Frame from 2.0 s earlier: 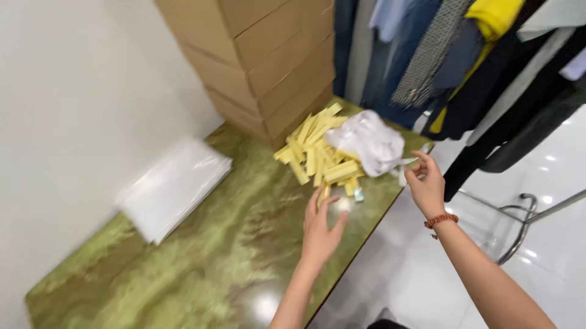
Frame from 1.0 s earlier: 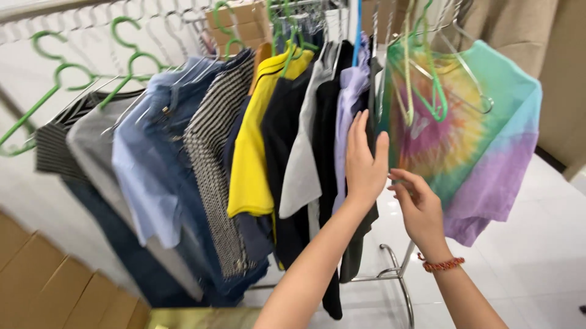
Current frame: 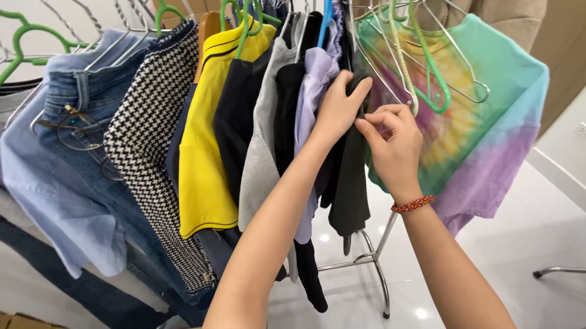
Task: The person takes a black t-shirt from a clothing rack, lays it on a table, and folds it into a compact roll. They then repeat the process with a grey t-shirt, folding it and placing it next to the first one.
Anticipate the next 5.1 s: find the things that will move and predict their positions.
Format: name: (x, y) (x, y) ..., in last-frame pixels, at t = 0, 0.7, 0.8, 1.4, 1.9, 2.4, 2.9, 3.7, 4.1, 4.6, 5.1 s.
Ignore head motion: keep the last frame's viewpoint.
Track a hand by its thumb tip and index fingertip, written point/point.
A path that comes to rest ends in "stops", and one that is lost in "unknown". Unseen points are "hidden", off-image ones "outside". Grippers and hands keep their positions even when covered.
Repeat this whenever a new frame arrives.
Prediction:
dark grey printed t-shirt: (350, 169) (339, 179) (340, 179) (353, 191) (369, 187) (377, 215) (409, 294) (436, 272) (472, 305) outside (422, 328)
silver wire hanger: (351, 41) (351, 41) (351, 41) (328, 61) (335, 41) (389, 88) hidden hidden hidden hidden hidden
left hand: (372, 80)/(363, 85) (346, 130)/(344, 121) (345, 135)/(346, 126) (348, 132)/(336, 121) (354, 105)/(347, 81) (385, 109)/(386, 75) (405, 247)/(401, 233) (417, 223)/(398, 242) (453, 234)/(453, 250) (421, 287)/(403, 262) outside
right hand: (360, 120)/(367, 117) (347, 136)/(352, 131) (347, 141)/(351, 135) (362, 152)/(352, 153) (400, 128)/(395, 130) (412, 152)/(403, 152) (432, 208)/(424, 220) (467, 233)/(472, 225) (450, 244)/(449, 232) (406, 249)/(416, 245) (413, 257)/(424, 254)

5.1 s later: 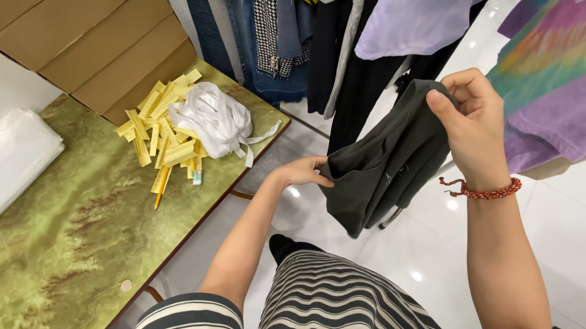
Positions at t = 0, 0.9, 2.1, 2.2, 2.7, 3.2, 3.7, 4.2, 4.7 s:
dark grey printed t-shirt: (385, 164) (383, 192) (438, 173) (438, 175) (410, 186) (399, 180) (402, 200) (385, 207) (387, 199)
left hand: (332, 186)/(345, 170) (325, 148)/(314, 151) (376, 195)/(362, 192) (366, 179)/(356, 183) (352, 158)/(337, 167) (350, 137)/(344, 148) (412, 156)/(410, 157) (406, 151)/(406, 151) (407, 144)/(409, 146)
right hand: (430, 92)/(443, 95) (447, 142)/(469, 138) (508, 117)/(507, 120) (510, 118)/(510, 120) (515, 110)/(519, 115) (495, 123)/(496, 128) (425, 152)/(420, 155) (416, 157)/(410, 161) (413, 152)/(414, 150)

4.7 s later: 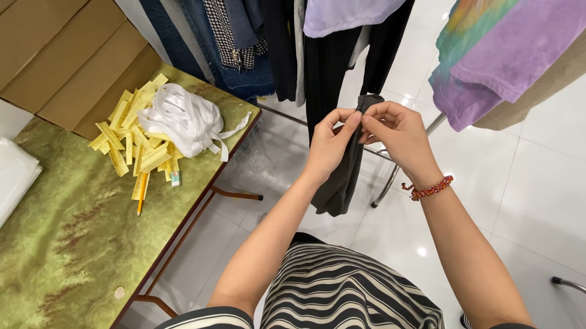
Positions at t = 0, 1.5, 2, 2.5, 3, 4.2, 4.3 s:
dark grey printed t-shirt: (345, 169) (345, 152) (335, 120) (351, 102) (337, 104) (279, 153) (280, 158)
left hand: (356, 113)/(360, 114) (321, 140)/(321, 134) (314, 141)/(314, 126) (307, 145)/(303, 130) (285, 162)/(282, 162) (261, 206)/(258, 204) (246, 217)/(244, 213)
right hand: (361, 118)/(363, 117) (331, 109)/(327, 107) (361, 71)/(356, 70) (386, 36)/(385, 36) (348, 30)/(348, 32) (272, 78)/(269, 82) (278, 81)/(275, 83)

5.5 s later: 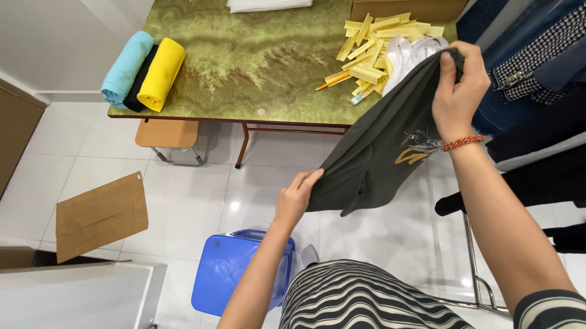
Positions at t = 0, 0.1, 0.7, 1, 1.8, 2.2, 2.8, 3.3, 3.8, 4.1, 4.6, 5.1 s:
dark grey printed t-shirt: (385, 146) (389, 145) (405, 119) (401, 124) (399, 138) (388, 135) (355, 136) (252, 160) (229, 106) (232, 65) (248, 55) (266, 74)
left hand: (306, 183)/(320, 171) (301, 192)/(325, 174) (336, 173)/(335, 171) (346, 172)/(343, 174) (349, 174)/(339, 169) (301, 156)/(303, 149) (294, 155)/(296, 152) (172, 171)/(171, 173) (145, 115)/(146, 124) (150, 77)/(150, 87) (174, 48)/(174, 57) (207, 56)/(206, 64)
right hand: (449, 53)/(447, 52) (449, 46)/(448, 46) (481, 35)/(475, 33) (464, 37)/(460, 35) (457, 58)/(453, 53) (471, 68)/(472, 64) (454, 62)/(450, 64) (280, 92)/(282, 90) (253, 31)/(256, 30) outside outside (277, 3)/(287, 10)

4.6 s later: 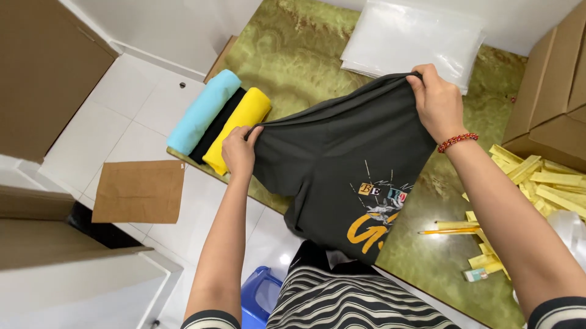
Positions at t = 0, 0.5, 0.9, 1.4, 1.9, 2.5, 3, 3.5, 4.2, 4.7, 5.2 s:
dark grey printed t-shirt: (348, 164) (356, 170) (352, 175) (353, 172) (358, 161) (362, 173) (359, 171) (358, 173) (364, 167) (358, 167) (355, 176)
left hand: (259, 126)/(256, 134) (294, 124)/(289, 129) (288, 123)/(285, 125) (285, 140)/(285, 129) (293, 133)/(281, 102) (323, 180)/(298, 155) (303, 179)/(302, 168) (339, 130)/(334, 128) (356, 104)/(358, 95) (349, 100)/(351, 97) (349, 114)/(346, 112)
right hand: (410, 76)/(415, 76) (407, 89)/(416, 97) (400, 101)/(410, 106) (348, 119)/(348, 110) (297, 121)/(305, 137) (332, 134)/(335, 130) (363, 190)/(380, 179) (435, 138)/(440, 144) (419, 120)/(433, 118) (413, 134)/(418, 125) (426, 139)/(429, 139)

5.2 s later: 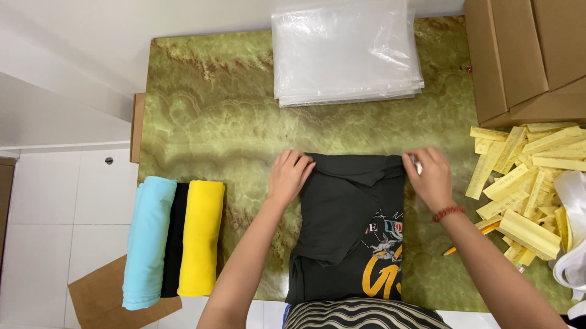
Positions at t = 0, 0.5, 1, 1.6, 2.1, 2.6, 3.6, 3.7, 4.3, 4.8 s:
dark grey printed t-shirt: (350, 224) (350, 229) (349, 233) (349, 233) (348, 243) (348, 243) (345, 247) (346, 250) (346, 250) (355, 230)
left hand: (314, 164)/(309, 163) (315, 168)/(313, 157) (314, 174)/(316, 169) (313, 185)/(315, 168) (303, 201)/(306, 203) (311, 208)/(309, 196) (300, 218)/(304, 216) (299, 230)/(304, 224) (314, 229)/(312, 208) (318, 189)/(320, 179)
right hand: (404, 156)/(407, 155) (396, 167)/(403, 159) (383, 182)/(381, 173) (393, 192)/(400, 173) (404, 207)/(401, 196) (377, 216)/(380, 193) (385, 224)/(385, 220) (387, 231)/(389, 229) (385, 236)/(386, 216) (393, 186)/(394, 175)

